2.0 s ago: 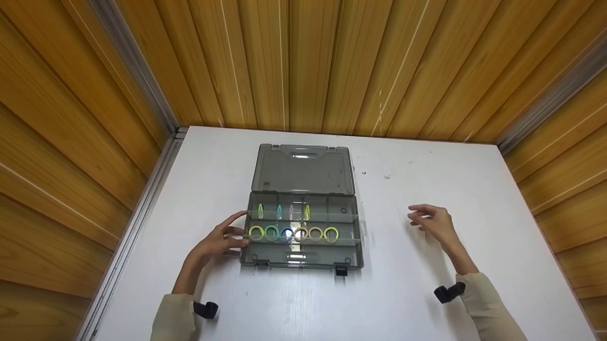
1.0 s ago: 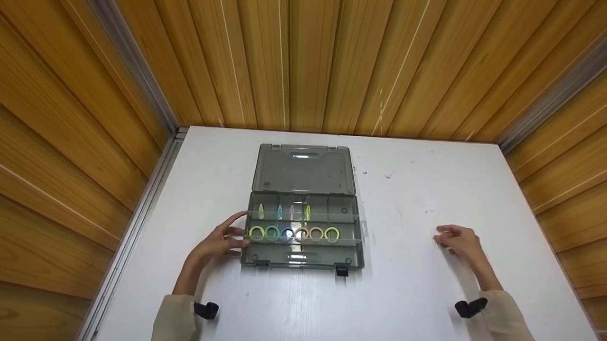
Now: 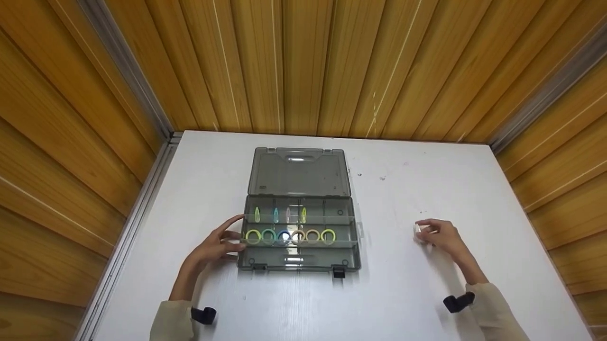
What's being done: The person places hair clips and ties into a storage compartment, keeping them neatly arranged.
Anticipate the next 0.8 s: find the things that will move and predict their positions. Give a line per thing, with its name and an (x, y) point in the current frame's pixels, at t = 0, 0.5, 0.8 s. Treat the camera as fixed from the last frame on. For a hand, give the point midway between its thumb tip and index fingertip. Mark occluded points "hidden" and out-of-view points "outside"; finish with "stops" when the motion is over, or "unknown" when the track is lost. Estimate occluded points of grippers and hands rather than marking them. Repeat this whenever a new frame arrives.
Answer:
white hair clip: (417, 229) (396, 216) (379, 210)
right hand: (422, 232) (401, 220) (383, 213)

